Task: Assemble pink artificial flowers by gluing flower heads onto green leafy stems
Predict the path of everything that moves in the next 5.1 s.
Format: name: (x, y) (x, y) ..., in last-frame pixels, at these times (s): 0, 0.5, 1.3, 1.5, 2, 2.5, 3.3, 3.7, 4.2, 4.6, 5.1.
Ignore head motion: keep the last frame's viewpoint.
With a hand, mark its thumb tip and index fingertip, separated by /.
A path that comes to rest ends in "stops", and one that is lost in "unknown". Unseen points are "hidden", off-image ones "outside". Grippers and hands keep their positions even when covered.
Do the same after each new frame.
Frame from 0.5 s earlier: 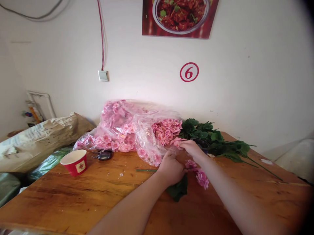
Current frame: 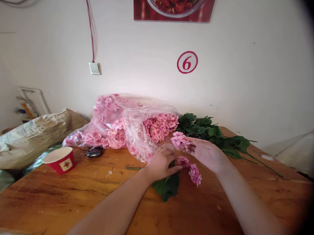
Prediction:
pink flower head: (180, 140) (174, 140) (176, 140) (175, 147) (173, 150) (171, 151) (169, 154) (173, 157) (171, 155) stops
left hand: (182, 169)/(177, 163) (171, 145)/(173, 144) (179, 155)/(176, 151) (179, 159)/(179, 155) (171, 157)/(174, 159) (176, 158)/(178, 160) (174, 155)/(178, 158) (173, 160)/(175, 159) (172, 159)/(175, 158) (171, 159)/(173, 163) (169, 159)/(174, 158)
right hand: (194, 142)/(186, 138) (187, 146)/(181, 145) (185, 150)/(180, 136) (182, 158)/(176, 140) (175, 160)/(174, 144) (175, 152)/(177, 153) (171, 161)/(165, 154) (178, 160)/(171, 156) (176, 157)/(170, 154) (169, 161)/(163, 160) (171, 157)/(166, 152)

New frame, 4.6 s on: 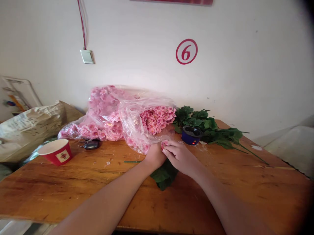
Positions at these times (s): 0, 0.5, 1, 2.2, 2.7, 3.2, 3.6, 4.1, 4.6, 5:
green leafy stem with pink blossoms: (165, 171) (165, 171) (165, 171) (169, 169) (169, 169) (169, 168) (166, 166) stops
pink flower head: (165, 145) (167, 145) (166, 146) (194, 119) (192, 125) (195, 123) (191, 142) (190, 147) stops
left hand: (167, 149)/(169, 153) (165, 150)/(170, 148) (168, 152)/(171, 149) (176, 156)/(171, 158) (175, 156)/(170, 157) (174, 154)/(178, 154) (175, 153)/(174, 155) stops
right hand: (165, 151)/(159, 151) (167, 147)/(163, 143) (171, 146)/(172, 153) (201, 119)/(200, 123) (194, 126)/(195, 127) (193, 124)/(197, 126) (193, 145)/(195, 145) (191, 148)/(192, 148) stops

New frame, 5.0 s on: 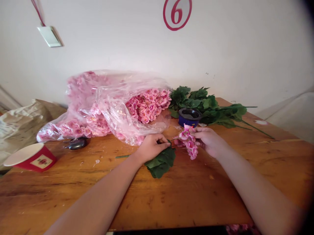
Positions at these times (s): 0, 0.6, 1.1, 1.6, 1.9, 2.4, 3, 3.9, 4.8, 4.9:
right hand: (188, 135)/(189, 134) (186, 136)/(187, 136) (188, 136)/(188, 135) (187, 135)/(188, 135) (188, 135)/(190, 134) (188, 135)/(189, 134) (188, 136)/(188, 134) (178, 142)/(181, 133) (178, 139)/(178, 130) (179, 138)/(180, 128)

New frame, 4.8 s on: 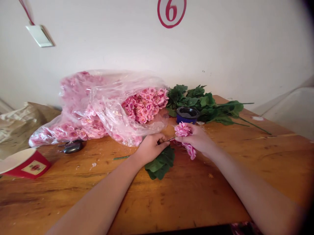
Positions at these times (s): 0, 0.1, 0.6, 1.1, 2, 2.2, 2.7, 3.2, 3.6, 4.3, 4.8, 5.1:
green leafy stem with pink blossoms: (161, 157) (162, 158) (161, 152) (163, 155) (165, 161) (165, 163) (164, 162) (160, 162) (158, 165) stops
pink flower head: (184, 130) (184, 130) (173, 114) (179, 117) (181, 121) (180, 126) (178, 127) (178, 129) (176, 131) (173, 135) stops
left hand: (169, 144)/(168, 146) (170, 144)/(169, 144) (162, 132)/(157, 134) (169, 146)/(169, 139) (170, 151)/(169, 146) (167, 151)/(168, 149) (166, 151)/(165, 150) (168, 154)/(164, 151) (172, 150)/(167, 153) (170, 154)/(165, 154) stops
right hand: (176, 138)/(176, 130) (177, 137)/(178, 127) (176, 141)/(175, 140) (176, 139)/(177, 143) (180, 135)/(177, 137) (178, 137)/(176, 139) (178, 139)/(176, 142) (177, 140)/(176, 144) (176, 143)/(175, 146) (151, 98)/(148, 97) (152, 90)/(153, 85) (153, 98)/(155, 96)

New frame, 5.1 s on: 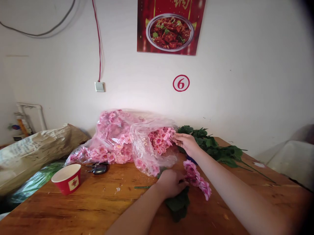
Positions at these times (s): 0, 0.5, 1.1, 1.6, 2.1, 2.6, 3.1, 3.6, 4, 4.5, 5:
pink flower head: (170, 135) (175, 155) (177, 162) (178, 165) (178, 168) (178, 167) (177, 170) (174, 168) (179, 175) (177, 173) (177, 167)
left hand: (189, 185)/(185, 185) (178, 161)/(182, 162) (175, 167)/(175, 173) (178, 168)/(180, 173) (180, 168)/(179, 171) (182, 171)/(182, 175) (181, 172)/(180, 175) (182, 172)/(180, 174) (181, 177)/(182, 179) (181, 176)/(181, 179) (179, 171)/(182, 173)
right hand: (175, 136)/(176, 134) (179, 161)/(179, 162) (186, 168)/(184, 171) (185, 160)/(183, 159) (188, 159)/(183, 156) (183, 165)/(176, 158) (180, 166)/(175, 165) (179, 175)/(173, 169) (184, 174)/(181, 174) (178, 173)/(182, 176) (178, 168)/(178, 164)

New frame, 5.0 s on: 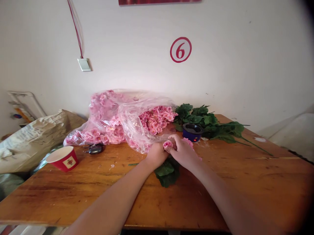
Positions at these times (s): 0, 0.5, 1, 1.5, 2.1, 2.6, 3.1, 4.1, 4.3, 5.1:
green leafy stem with pink blossoms: (168, 168) (168, 168) (171, 165) (171, 168) (169, 172) (166, 171) (166, 169) (166, 162) stops
pink flower head: (168, 145) (168, 145) (187, 130) (185, 131) (198, 123) (194, 120) (192, 122) (193, 140) (194, 140) (193, 142)
left hand: (169, 149)/(173, 151) (172, 150)/(172, 150) (179, 156)/(175, 155) (176, 174)/(175, 164) (179, 169)/(171, 164) (183, 170)/(170, 166) (182, 161)/(173, 164) (176, 150)/(168, 156) stops
right hand: (168, 146)/(168, 142) (168, 145)/(171, 150) (189, 127)/(194, 134) (187, 127)/(191, 134) (202, 120)/(206, 127) (194, 118)/(198, 122) (190, 121)/(194, 124) (196, 143)/(200, 141) (196, 142)/(200, 140) (193, 145)/(192, 140)

